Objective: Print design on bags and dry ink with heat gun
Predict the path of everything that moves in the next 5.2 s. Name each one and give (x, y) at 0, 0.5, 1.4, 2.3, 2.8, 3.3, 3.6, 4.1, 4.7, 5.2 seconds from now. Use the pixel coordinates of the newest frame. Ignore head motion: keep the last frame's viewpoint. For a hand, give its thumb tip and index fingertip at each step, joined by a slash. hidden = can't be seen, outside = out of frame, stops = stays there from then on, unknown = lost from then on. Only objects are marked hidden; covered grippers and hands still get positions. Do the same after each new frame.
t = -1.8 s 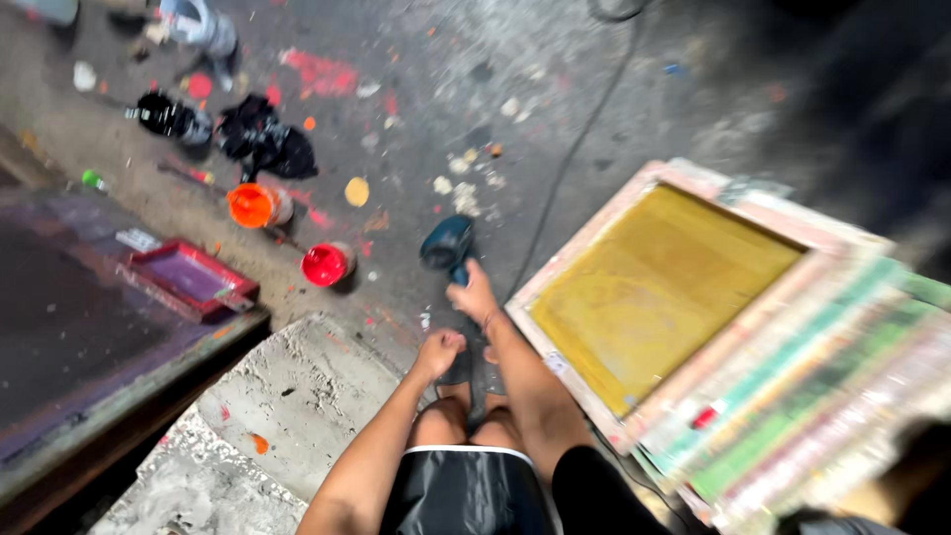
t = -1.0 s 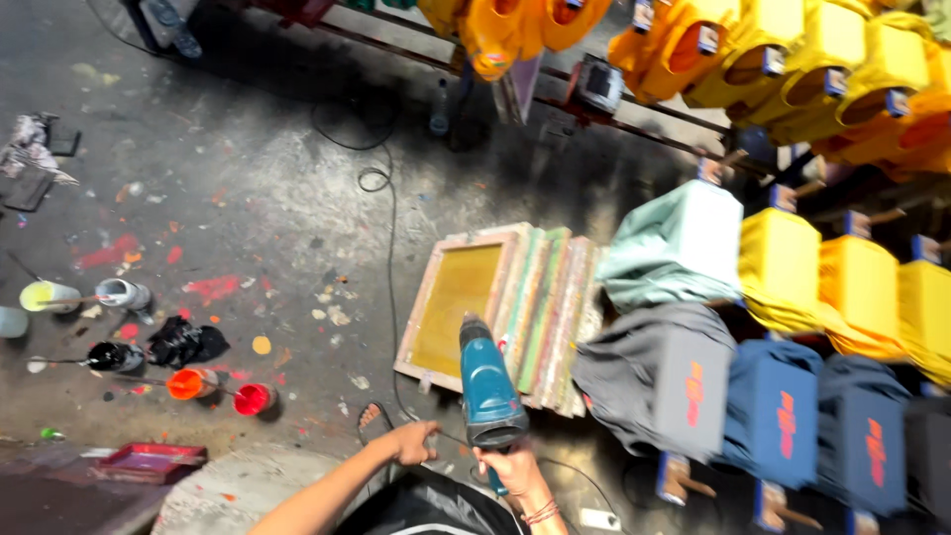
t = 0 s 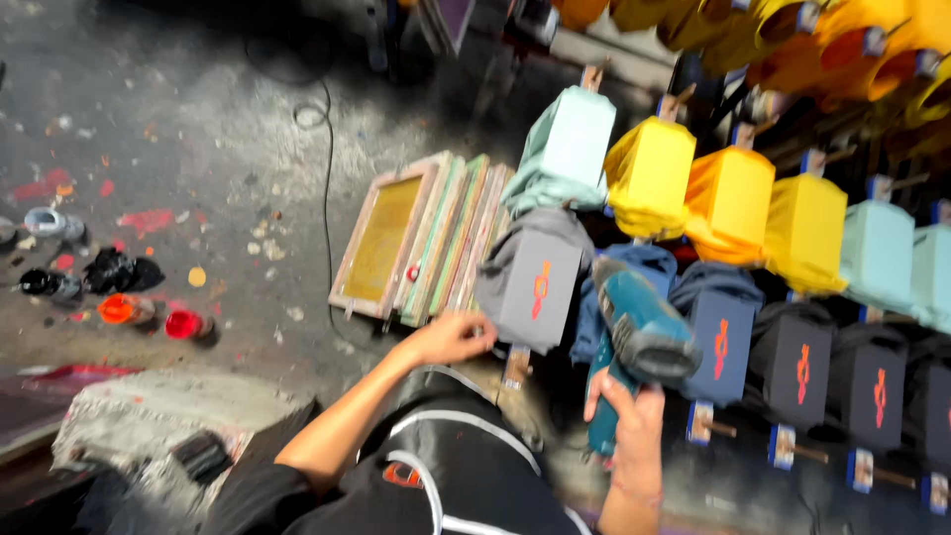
teal heat gun: (636, 334) (610, 349) (614, 333) (622, 330) (616, 317) (618, 319) (627, 310) (628, 321) (607, 326) (612, 321)
left hand: (490, 349)/(494, 352) (516, 342)/(504, 296) (524, 348)/(491, 321) (527, 348)/(498, 305) (527, 343)/(508, 303) (540, 344)/(521, 302) (540, 342)/(530, 300) (537, 344)/(539, 308) (526, 335)/(531, 329) (515, 323)/(527, 303)
right hand: (604, 376)/(604, 394) (605, 388)/(599, 382) (623, 378)/(609, 361) (631, 371)/(623, 360) (621, 361)/(613, 350) (626, 361)/(619, 349) (626, 351)/(619, 338) (631, 360)/(625, 346) (616, 366)/(611, 358) (618, 364)/(611, 356)

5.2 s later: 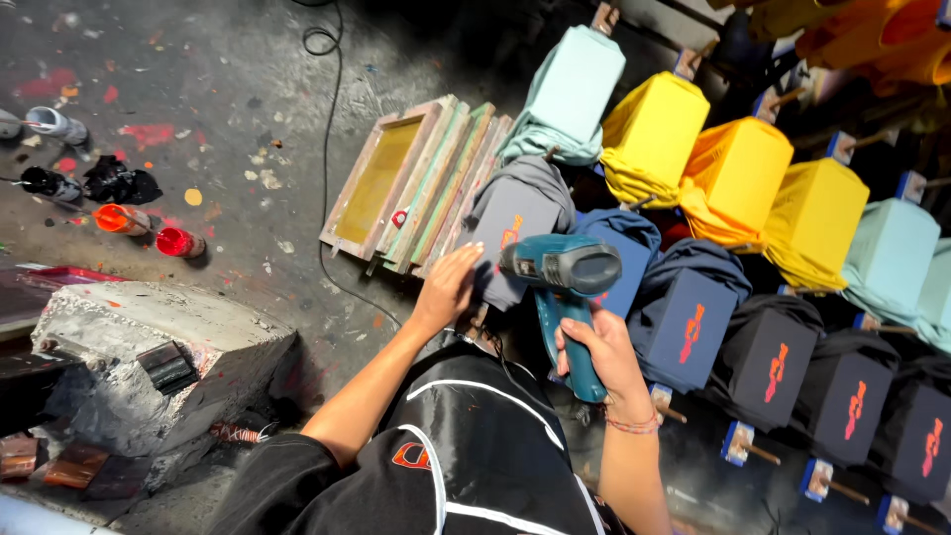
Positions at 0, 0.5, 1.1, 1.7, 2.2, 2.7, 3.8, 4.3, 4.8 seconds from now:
teal heat gun: (562, 276) (582, 265) (567, 276) (572, 276) (570, 267) (559, 280) (562, 269) (574, 279) (584, 296)
left hand: (469, 269)/(483, 249) (497, 297)/(496, 253) (495, 299)/(483, 250) (495, 297)/(499, 257) (494, 296)/(500, 259) (488, 291)/(480, 250) (493, 287)/(480, 243) (494, 295)/(502, 258) (500, 279)/(490, 236)
right hand: (558, 322)/(555, 313) (572, 306)/(569, 295) (563, 320)/(564, 309) (564, 319)/(565, 309) (560, 313)/(562, 303) (554, 326)/(553, 312) (557, 312)/(557, 301) (572, 323)/(569, 309) (576, 346)/(572, 329)

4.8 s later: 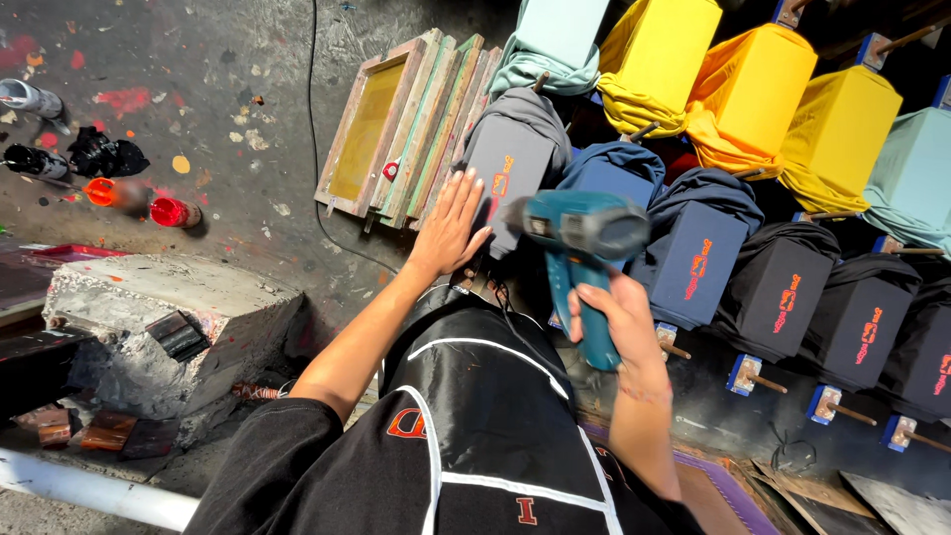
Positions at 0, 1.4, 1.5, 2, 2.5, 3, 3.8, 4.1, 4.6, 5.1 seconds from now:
teal heat gun: (580, 238) (705, 274) (699, 272) (726, 277) (685, 303) (685, 303) (686, 293) (694, 301) (696, 297) (704, 290)
left hand: (494, 226)/(480, 180) (565, 291)/(570, 241) (565, 287)/(572, 237) (557, 294)/(573, 241) (549, 300)/(573, 245) (546, 299)/(575, 254) (544, 296)/(570, 255) (556, 296)/(573, 247) (576, 287)/(586, 243) (590, 286)/(596, 245)
right hand: (573, 291)/(568, 274) (680, 322)/(671, 306) (666, 320)/(636, 339) (685, 306)/(689, 293) (665, 334)/(660, 363) (670, 345)/(661, 358) (675, 329)/(671, 350) (675, 336)/(686, 345) (696, 331)/(700, 327) (703, 323)/(706, 334)

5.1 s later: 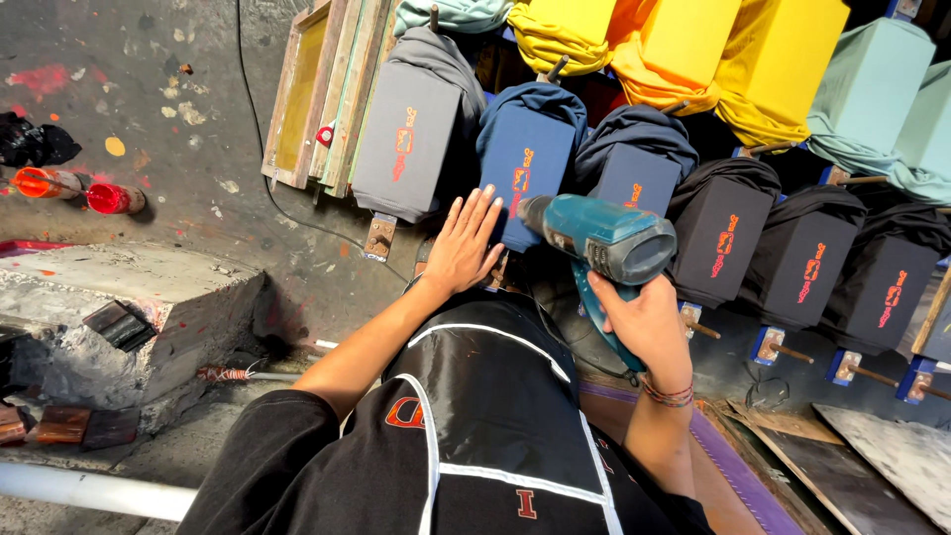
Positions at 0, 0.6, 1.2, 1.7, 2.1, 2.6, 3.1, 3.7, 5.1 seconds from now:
teal heat gun: (600, 241) (592, 206) (582, 228) (624, 266) (717, 305) (727, 288) (724, 289) (743, 278) (755, 284)
left hand: (506, 244)/(506, 201) (507, 232)/(496, 185) (507, 226)/(490, 171) (525, 229)/(516, 171) (524, 237)/(528, 200) (595, 253)/(593, 217) (604, 281)/(598, 232) (599, 283)/(597, 231) (617, 283)/(630, 242)
right hand: (599, 276)/(605, 287) (587, 248)/(594, 260) (580, 257)/(590, 262) (598, 300)/(606, 306) (710, 337)/(715, 365) (726, 320)/(734, 332) (715, 326)/(720, 336) (727, 313)/(733, 337) (744, 317)/(745, 343)

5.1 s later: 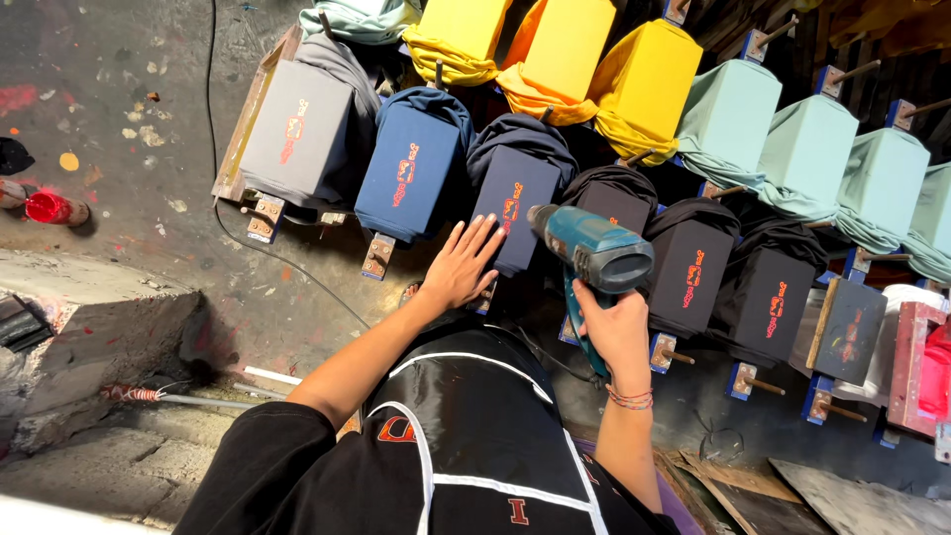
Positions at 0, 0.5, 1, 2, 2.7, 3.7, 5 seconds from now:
teal heat gun: (590, 251) (574, 240) (562, 246) (559, 229) (561, 260) (701, 299) (704, 287)
left hand: (497, 275)/(506, 232) (500, 272)/(509, 232) (485, 269)/(481, 227) (483, 271)/(478, 229) (488, 269)/(491, 230) (584, 295)/(579, 248) (581, 317)/(558, 276)
right hand: (582, 285)/(586, 311) (566, 270)/(573, 294) (557, 282)/(565, 305) (550, 266)/(558, 287) (548, 298)/(560, 310) (694, 330)/(699, 351) (697, 323)/(705, 338)

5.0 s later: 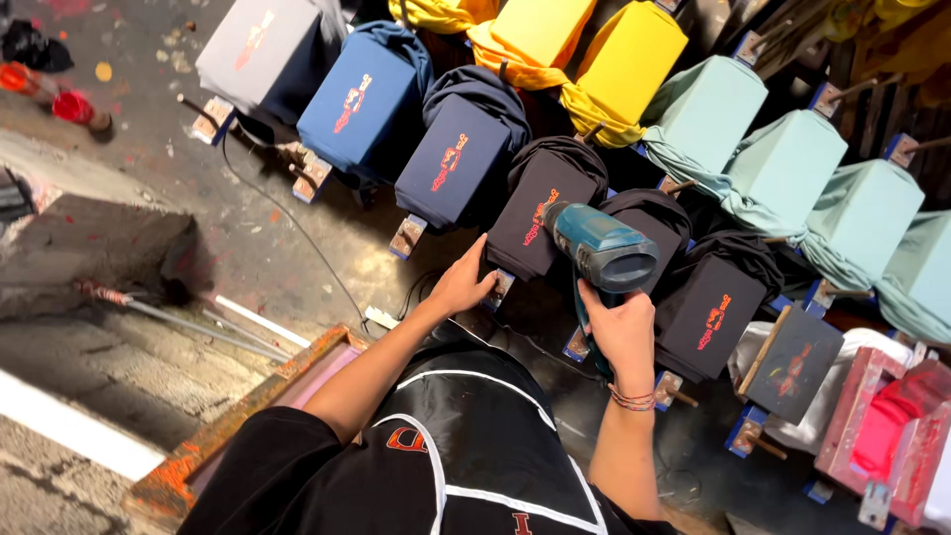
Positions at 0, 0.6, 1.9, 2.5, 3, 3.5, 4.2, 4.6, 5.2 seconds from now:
teal heat gun: (600, 250) (589, 262) (607, 246) (587, 255) (581, 259) (588, 252) (583, 260) (588, 259) (692, 345)
left hand: (495, 275)/(484, 231) (488, 262)/(483, 245) (519, 271)/(536, 235) (499, 267)/(500, 227) (487, 280)/(486, 235) (479, 283)/(484, 238) (478, 277)/(483, 246) (495, 252)/(482, 250) (522, 273)/(540, 239)
right hand: (586, 286)/(592, 304) (577, 297)/(585, 307) (587, 280)/(592, 302) (577, 285)/(583, 306) (572, 292)/(577, 312) (571, 291)/(581, 301) (575, 288)/(583, 300) (578, 290)/(587, 298) (663, 363)/(654, 383)

